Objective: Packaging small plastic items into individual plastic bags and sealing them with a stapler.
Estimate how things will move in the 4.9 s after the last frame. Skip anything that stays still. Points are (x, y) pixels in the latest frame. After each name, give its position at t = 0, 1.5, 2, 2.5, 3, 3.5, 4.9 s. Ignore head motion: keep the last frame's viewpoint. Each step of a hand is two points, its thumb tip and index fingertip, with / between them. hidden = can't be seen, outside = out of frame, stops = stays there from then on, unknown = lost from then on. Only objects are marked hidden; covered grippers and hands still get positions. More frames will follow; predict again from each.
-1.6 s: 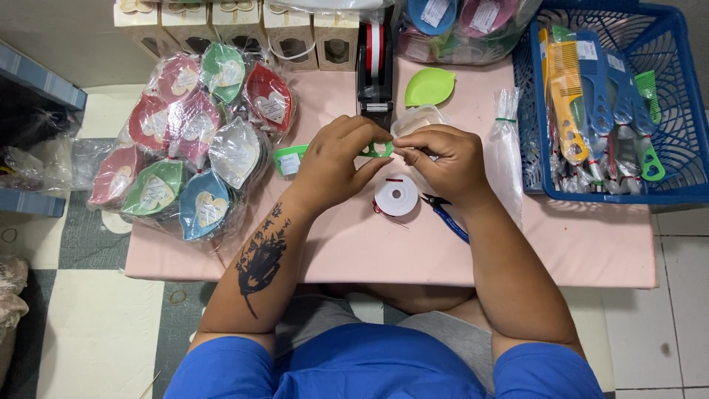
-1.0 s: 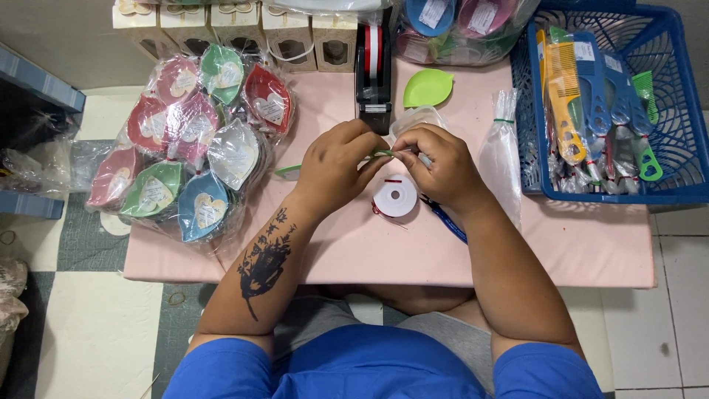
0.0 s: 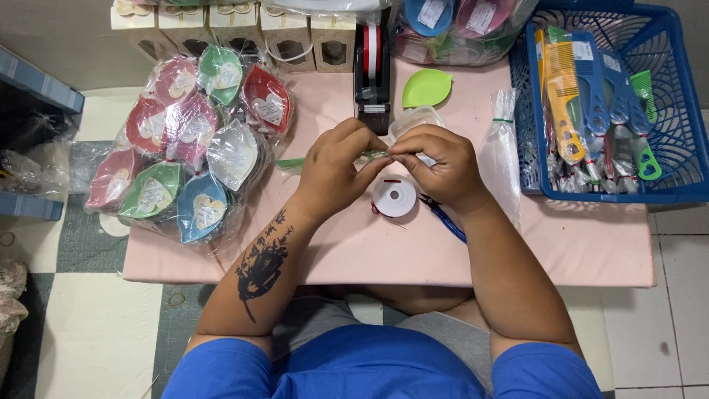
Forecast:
green comb in clear bag: (332, 160) (322, 173) (323, 173) (321, 173) (325, 173) (328, 174) (333, 179)
short red twist tie: (392, 181) (392, 181) (390, 175) (389, 166) (393, 146) (390, 148) (388, 157)
left hand: (388, 159)/(382, 148) (373, 150)/(376, 149) (376, 151)/(380, 151) (374, 147)/(378, 146) (375, 147)/(383, 146) (379, 151)/(388, 146) (380, 155)/(384, 149)
right hand: (392, 150)/(388, 148) (394, 182)/(393, 164) (391, 174)/(393, 169) (394, 161)/(392, 157) (400, 144)/(398, 140) (394, 147)/(395, 140) (390, 159)/(392, 126)

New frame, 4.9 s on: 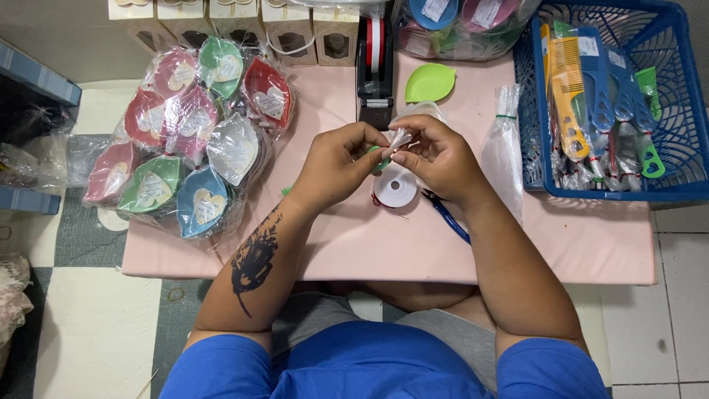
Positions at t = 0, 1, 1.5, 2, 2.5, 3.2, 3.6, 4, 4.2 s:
short red twist tie: (391, 152) (393, 149) (394, 146) (395, 145) (394, 146) (402, 148) stops
left hand: (383, 150)/(387, 143) (386, 149)/(387, 142) (385, 147)/(390, 138) (384, 146)/(389, 135) (386, 146)/(393, 135) (385, 147)/(393, 151) (388, 152)/(398, 152) (390, 154)/(399, 152) (394, 151)/(396, 136)
right hand: (392, 154)/(395, 121) (398, 142)/(401, 137) (399, 142)/(396, 140) (402, 140)/(400, 138) (400, 139)/(399, 135) (403, 137)/(403, 141) stops

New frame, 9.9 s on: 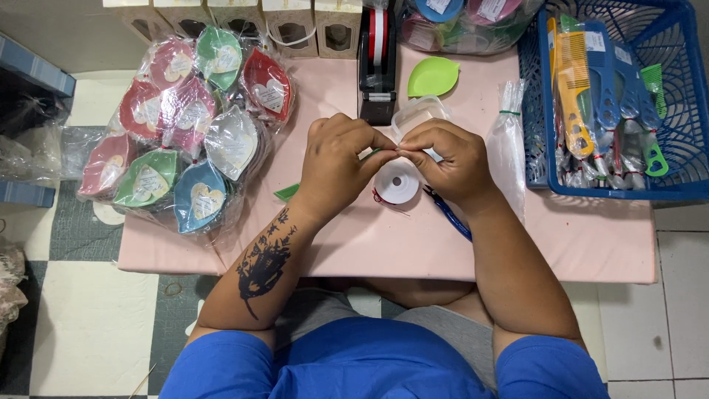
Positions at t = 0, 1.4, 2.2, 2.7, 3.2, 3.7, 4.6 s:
green comb in clear bag: (332, 172) (405, 129) (509, 110) outside (696, 66) (645, 69) (660, 84)
left hand: (396, 154)/(389, 148) (361, 110)/(361, 101) (319, 99)/(336, 104) (334, 96)/(338, 108) (333, 101)/(330, 111) (389, 107)/(379, 110) (639, 169)/(614, 161)
right hand: (400, 145)/(400, 147) (463, 97)/(462, 96) (581, 111)/(582, 102) outside (702, 110)/outside (629, 139)/(628, 130) (635, 165)/(664, 110)

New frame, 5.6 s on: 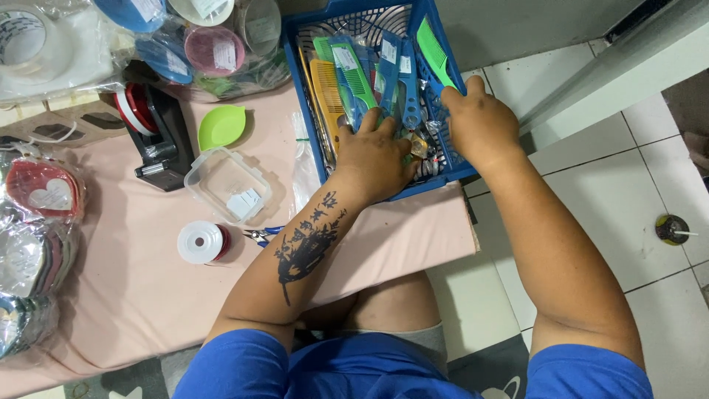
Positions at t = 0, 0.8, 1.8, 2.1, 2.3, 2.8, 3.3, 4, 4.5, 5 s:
green comb with heart cutouts: (443, 69) (389, 66) (371, 101) (345, 113) (340, 121) stops
blue comb with heart cutouts: hidden (392, 77) (353, 118) stops
narrow clear plastic bag: hidden hidden hidden hidden hidden (301, 200) (316, 195) (302, 205) (310, 207) (309, 214)
left hand: (417, 163)/(405, 153) (261, 88)/(280, 105) (293, 242)/(299, 224) (299, 233)/(307, 223) (301, 239)/(302, 229) (299, 228)/(302, 217) (293, 221)/(297, 213) (293, 220)/(298, 204) (303, 228)/(308, 192) (299, 216)/(303, 192)
right hand: (455, 119)/(452, 108) (414, 113)/(415, 74) (377, 134)/(369, 114) (360, 154)/(342, 145) (352, 173)/(336, 158) (312, 249)/(303, 229) (337, 218)/(338, 214) (316, 229)/(314, 229) (325, 227)/(322, 227) (324, 238)/(322, 243)

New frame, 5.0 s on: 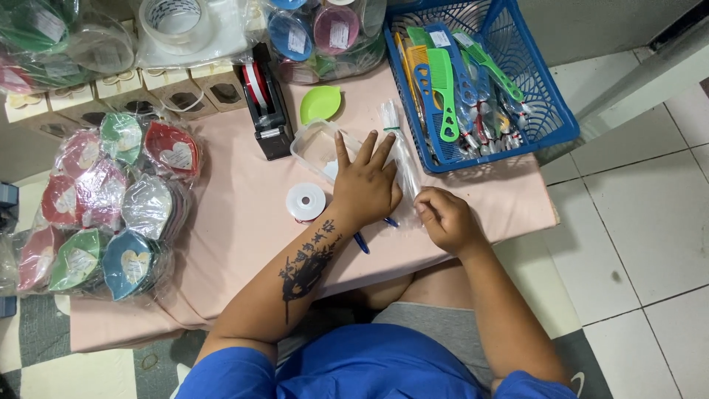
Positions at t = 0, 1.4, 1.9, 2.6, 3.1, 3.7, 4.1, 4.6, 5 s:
green comb with heart cutouts: (444, 93) (442, 60) outside outside (402, 6) (388, 18) (343, 53) (297, 115) (275, 136)
narrow clear plastic bag: (408, 180) (296, 121) (295, 123) (299, 115) (295, 116) (313, 142) (317, 140) (297, 147) (281, 147)
left hand: (395, 183)/(393, 165) (284, 90)/(290, 93) (307, 107)/(298, 98) (306, 106)/(298, 97) (302, 101)/(293, 92) (317, 129)/(315, 124) (320, 117)/(298, 127) (300, 93)/(303, 90) (290, 80)/(292, 80)
right hand: (421, 202)/(418, 208) (460, 74)/(473, 72) outside outside outside outside (366, 4)/outside (317, 57)/(319, 47) (298, 87)/(300, 77)

